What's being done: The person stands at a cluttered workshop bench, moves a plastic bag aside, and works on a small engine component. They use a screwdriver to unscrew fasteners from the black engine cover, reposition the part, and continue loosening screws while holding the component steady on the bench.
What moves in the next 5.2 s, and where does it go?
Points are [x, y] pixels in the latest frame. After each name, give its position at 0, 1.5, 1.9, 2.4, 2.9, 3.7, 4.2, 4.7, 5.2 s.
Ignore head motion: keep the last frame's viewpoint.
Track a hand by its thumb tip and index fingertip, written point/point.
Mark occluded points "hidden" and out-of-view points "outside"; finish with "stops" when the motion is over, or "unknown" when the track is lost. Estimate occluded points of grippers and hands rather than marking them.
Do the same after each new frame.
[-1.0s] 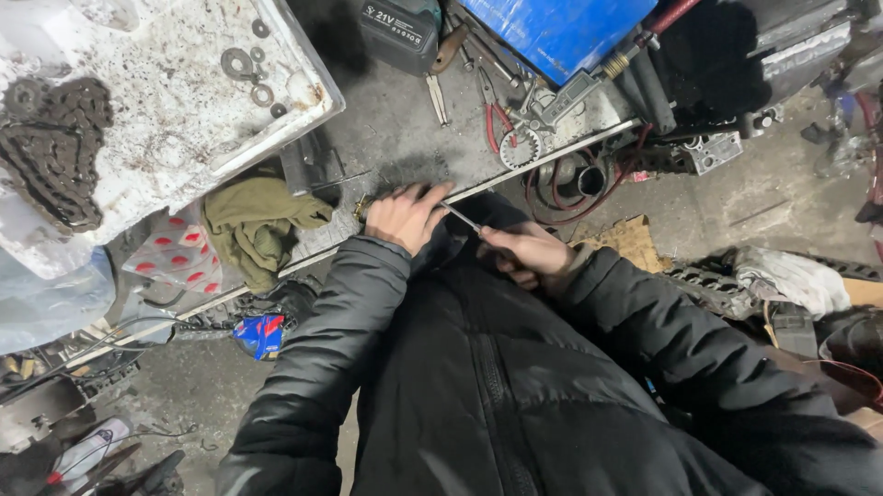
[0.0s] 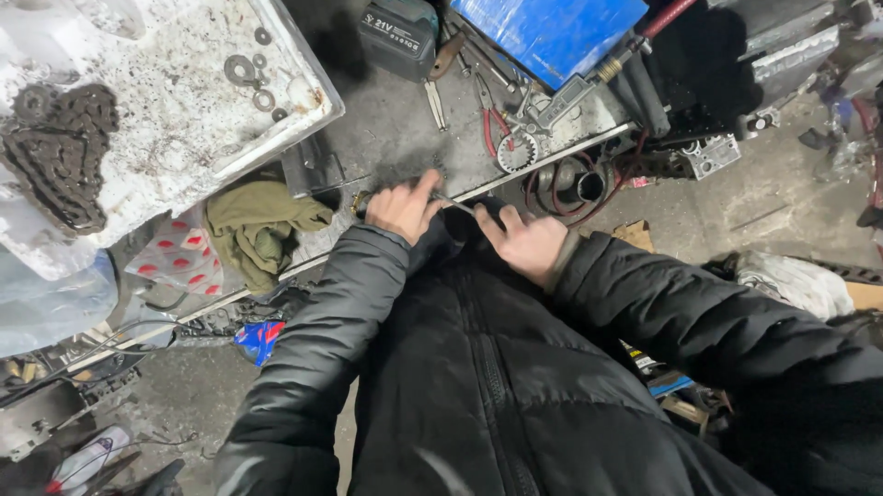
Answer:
black engine cover: [433, 234] [427, 219] stops
black-handled screwdriver: [483, 218] [476, 222] [515, 228] [498, 225] [495, 226] [490, 230] [467, 222] [467, 221] [466, 206]
left hand: [438, 205]/[433, 181] [438, 209]/[423, 165] [443, 226]/[410, 179] [445, 223]/[413, 180] [447, 224]/[413, 177] [449, 225]/[397, 160] [451, 231]/[393, 159] [451, 228]/[404, 161] [454, 223]/[411, 157]
right hand: [500, 241]/[478, 210] [477, 231]/[481, 239] [519, 236]/[524, 227] [504, 238]/[509, 223] [502, 242]/[505, 221] [499, 227]/[497, 247] [476, 234]/[481, 227] [474, 232]/[483, 224] [470, 215]/[483, 204]

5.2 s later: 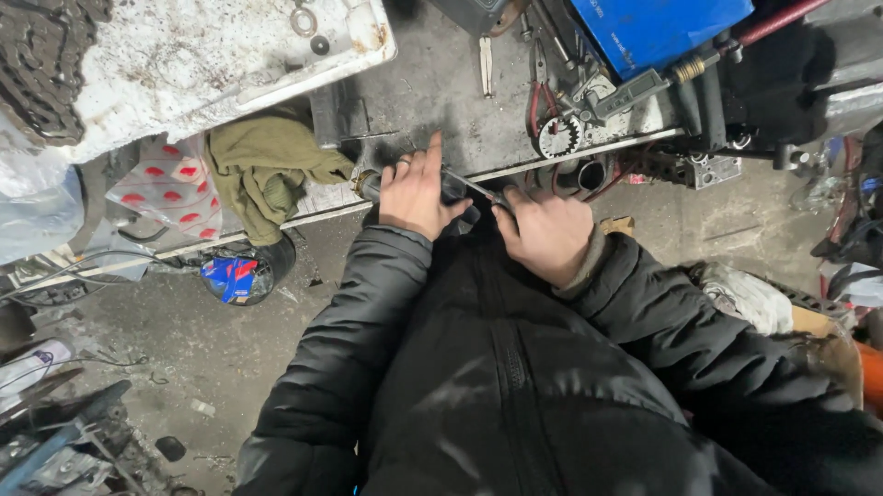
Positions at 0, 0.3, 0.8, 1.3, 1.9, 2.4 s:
black engine cover: [444, 197] [451, 203] [427, 218] [430, 194] [452, 161] [450, 162]
black-handled screwdriver: [491, 197] [500, 197] [497, 204] [517, 193] [508, 189] [503, 188]
left hand: [468, 207]/[433, 129] [468, 203]/[436, 128] [424, 200]/[409, 149] [426, 230]/[374, 182] [447, 148]/[445, 115] [441, 146]/[440, 117]
right hand: [495, 208]/[509, 196] [499, 207]/[510, 210] [509, 205]/[512, 224] [520, 213]/[526, 207] [515, 213]/[524, 194] [511, 210]/[521, 191]

